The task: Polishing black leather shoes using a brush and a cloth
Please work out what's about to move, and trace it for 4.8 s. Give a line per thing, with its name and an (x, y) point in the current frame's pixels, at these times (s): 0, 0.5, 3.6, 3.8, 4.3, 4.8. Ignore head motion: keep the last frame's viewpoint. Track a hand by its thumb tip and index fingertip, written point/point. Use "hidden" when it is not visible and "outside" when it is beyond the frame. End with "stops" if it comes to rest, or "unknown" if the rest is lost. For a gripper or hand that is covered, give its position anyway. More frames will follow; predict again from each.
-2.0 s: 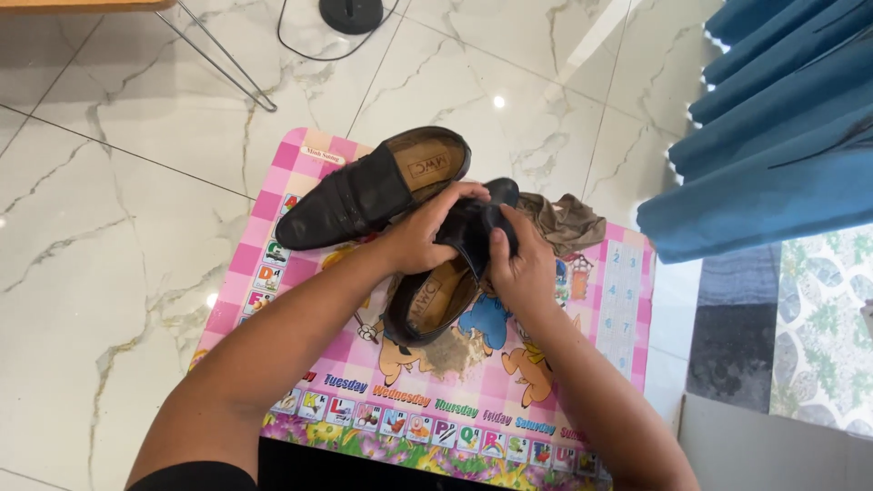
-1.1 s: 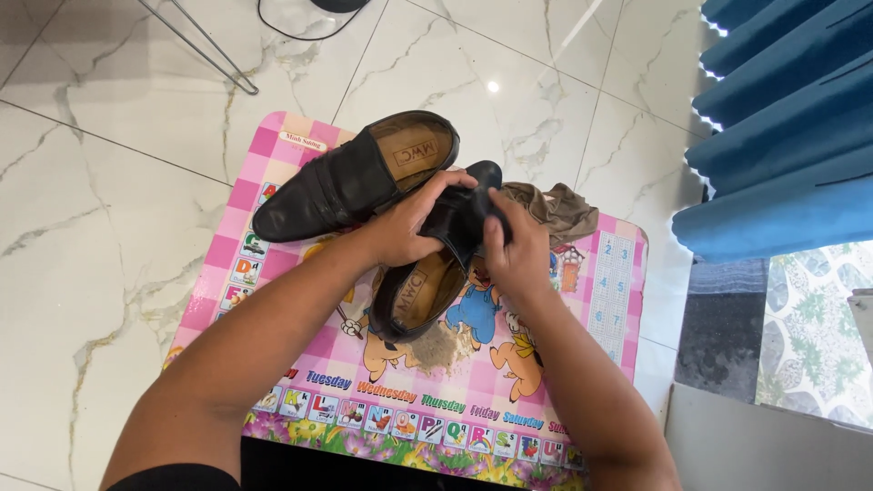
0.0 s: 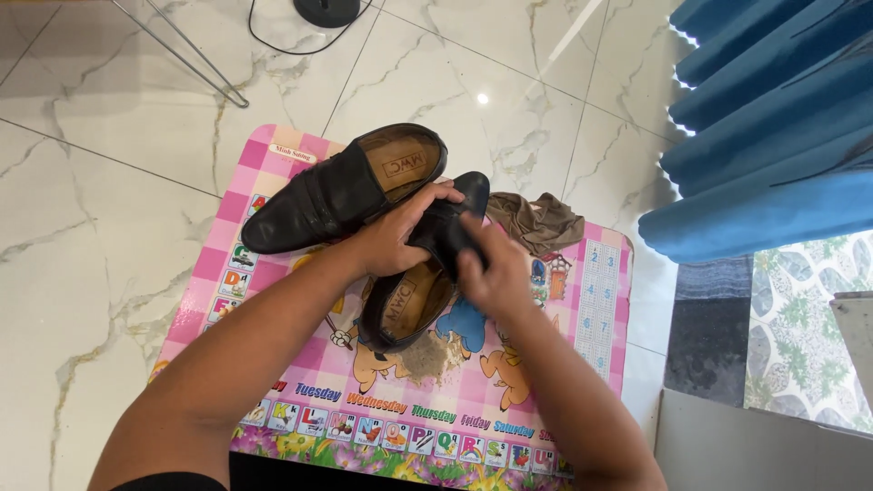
black shoe brush: (467, 241) (467, 251) (477, 237) (478, 238) (480, 226) (469, 248)
left hand: (430, 245)/(461, 197) (428, 246)/(462, 197) outside (517, 445)/(488, 428) (424, 249)/(450, 201) (429, 253)/(464, 190)

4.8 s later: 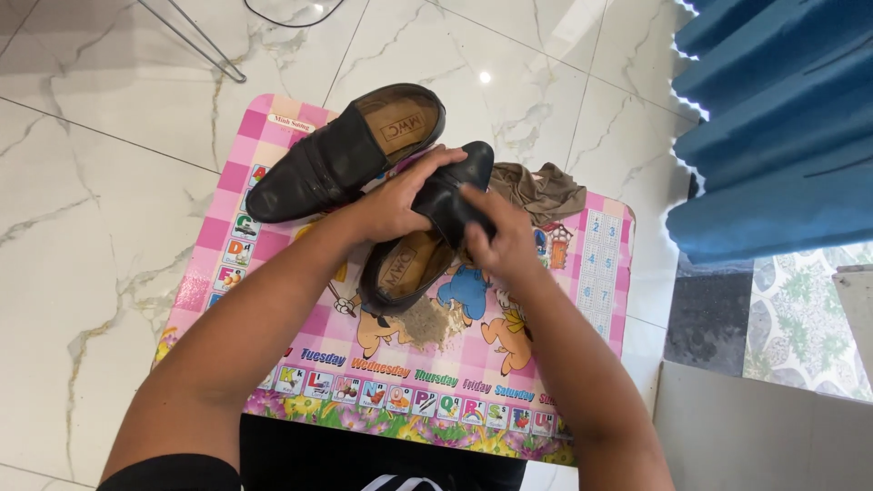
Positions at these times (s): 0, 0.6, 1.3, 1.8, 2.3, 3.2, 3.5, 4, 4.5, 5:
black shoe brush: (471, 214) (460, 226) (471, 214) (463, 213) (461, 221) (455, 234) (457, 230) (485, 186) (487, 200) (487, 199)
left hand: (430, 219)/(465, 155) (443, 216)/(460, 149) (439, 222)/(459, 144) (440, 218)/(460, 145) stops
right hand: (467, 222)/(464, 185) (460, 238)/(455, 197) (462, 220)/(455, 187) (460, 232)/(457, 191) (457, 237)/(453, 197) (455, 249)/(452, 202) (454, 243)/(453, 199) (474, 199)/(473, 166) (485, 204)/(489, 173) (482, 201)/(483, 172)

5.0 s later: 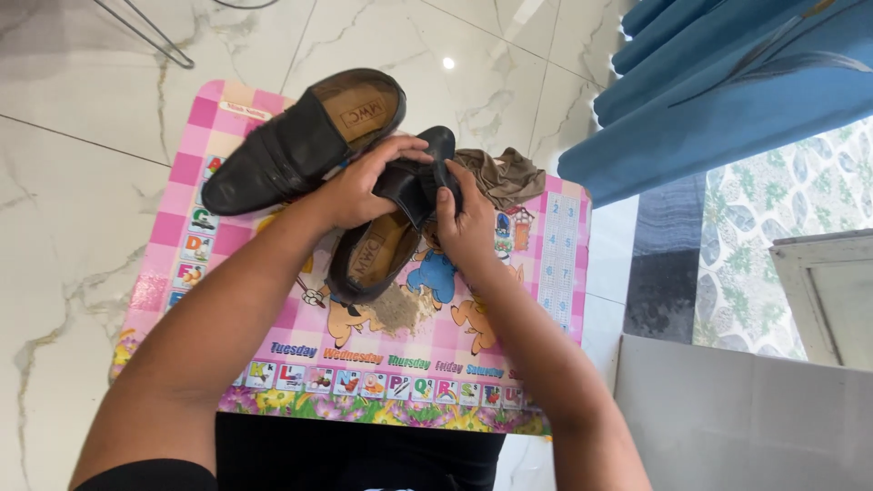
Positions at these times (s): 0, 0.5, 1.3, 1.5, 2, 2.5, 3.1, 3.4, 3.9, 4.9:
black shoe brush: (449, 185) (449, 175) (448, 182) (453, 193) (453, 183) (456, 162) (463, 179) (457, 181) (445, 162) (450, 195)
pink cartoon-print table: (368, 269) (368, 269) (368, 269) (368, 269) (368, 269) (390, 266) (373, 276) (383, 268) stops
left hand: (408, 204)/(426, 144) (403, 206)/(426, 153) (393, 212)/(413, 161) (393, 223)/(414, 175) (375, 254)/(386, 196) (202, 187)/(194, 216) (197, 184)/(181, 207) (197, 182)/(191, 212) (193, 180)/(180, 229) (409, 235)/(435, 154)
right hand: (444, 188)/(444, 159) (449, 176)/(448, 151) (440, 187)/(446, 158) (444, 197)/(448, 165) (455, 185)/(450, 170) (481, 153)/(459, 153) (488, 167)/(460, 161) (473, 171)/(454, 162) (455, 158)/(443, 152) (441, 203)/(445, 169)

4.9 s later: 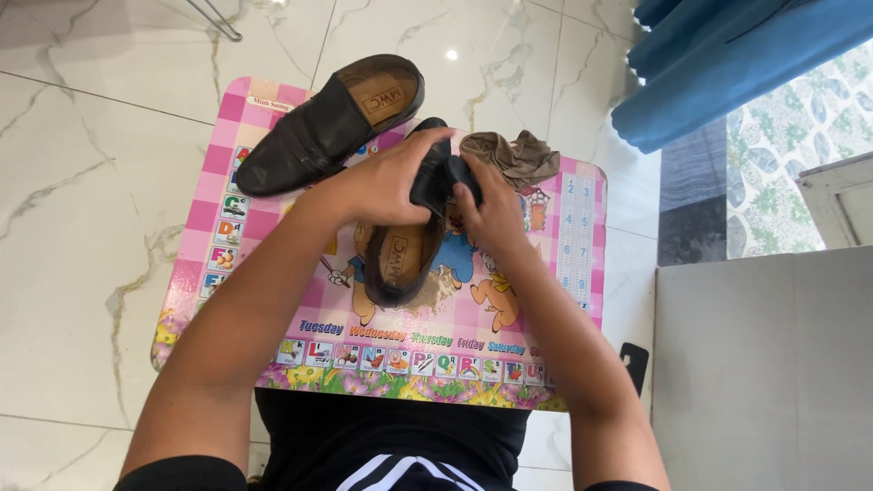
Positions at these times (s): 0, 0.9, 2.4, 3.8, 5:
black shoe brush: (464, 179) (445, 208) (468, 172) (450, 190) (461, 187)
left hand: (424, 218)/(448, 137) (416, 203)/(444, 139) (417, 199)/(447, 141) (424, 203)/(449, 144) (416, 199)/(448, 145)
right hand: (455, 186)/(458, 153) (446, 221)/(440, 175) (463, 187)/(453, 150) (445, 208)/(441, 165) (456, 199)/(446, 162)

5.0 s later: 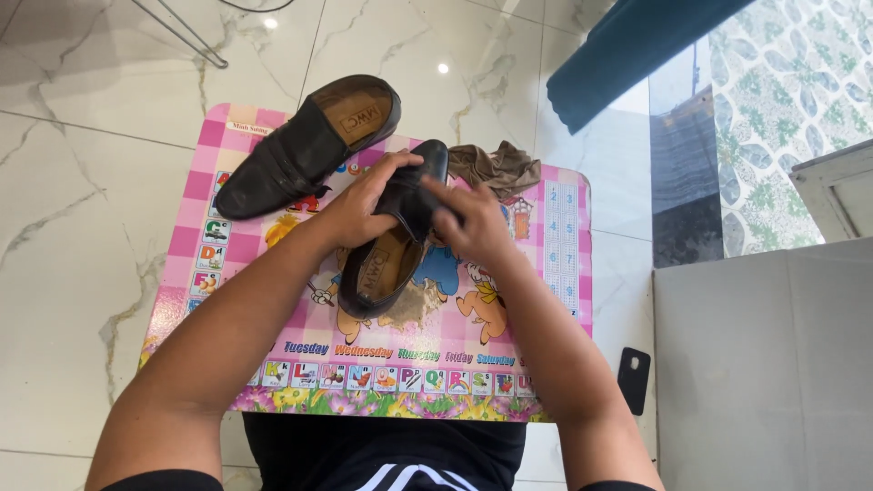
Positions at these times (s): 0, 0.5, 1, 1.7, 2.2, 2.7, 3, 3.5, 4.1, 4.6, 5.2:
black shoe brush: (436, 205) (434, 202) (431, 215) (426, 232) (446, 183) (422, 227) (429, 210) (437, 207) (425, 228) (444, 192) (439, 206)
right hand: (432, 216)/(422, 180) (428, 220)/(421, 175) (435, 223)/(425, 184) (431, 245)/(416, 199) (441, 202)/(436, 168) (423, 244)/(410, 196) (427, 224)/(422, 180) (431, 221)/(425, 179) (425, 245)/(415, 195) (437, 212)/(427, 169) (436, 225)/(426, 180)

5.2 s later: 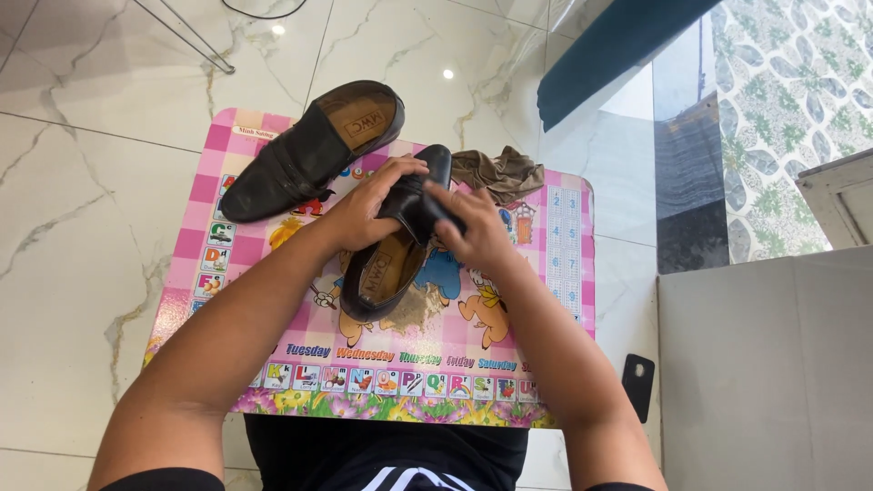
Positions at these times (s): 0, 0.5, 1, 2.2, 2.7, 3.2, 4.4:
black shoe brush: (441, 210) (432, 220) (440, 202) (422, 240) (447, 192) (419, 236) (442, 204)
right hand: (437, 229)/(427, 184) (430, 234)/(421, 189) (442, 215)/(428, 179) (421, 258)/(412, 207) (437, 213)/(431, 172) (414, 253)/(409, 202) (436, 221)/(428, 177)

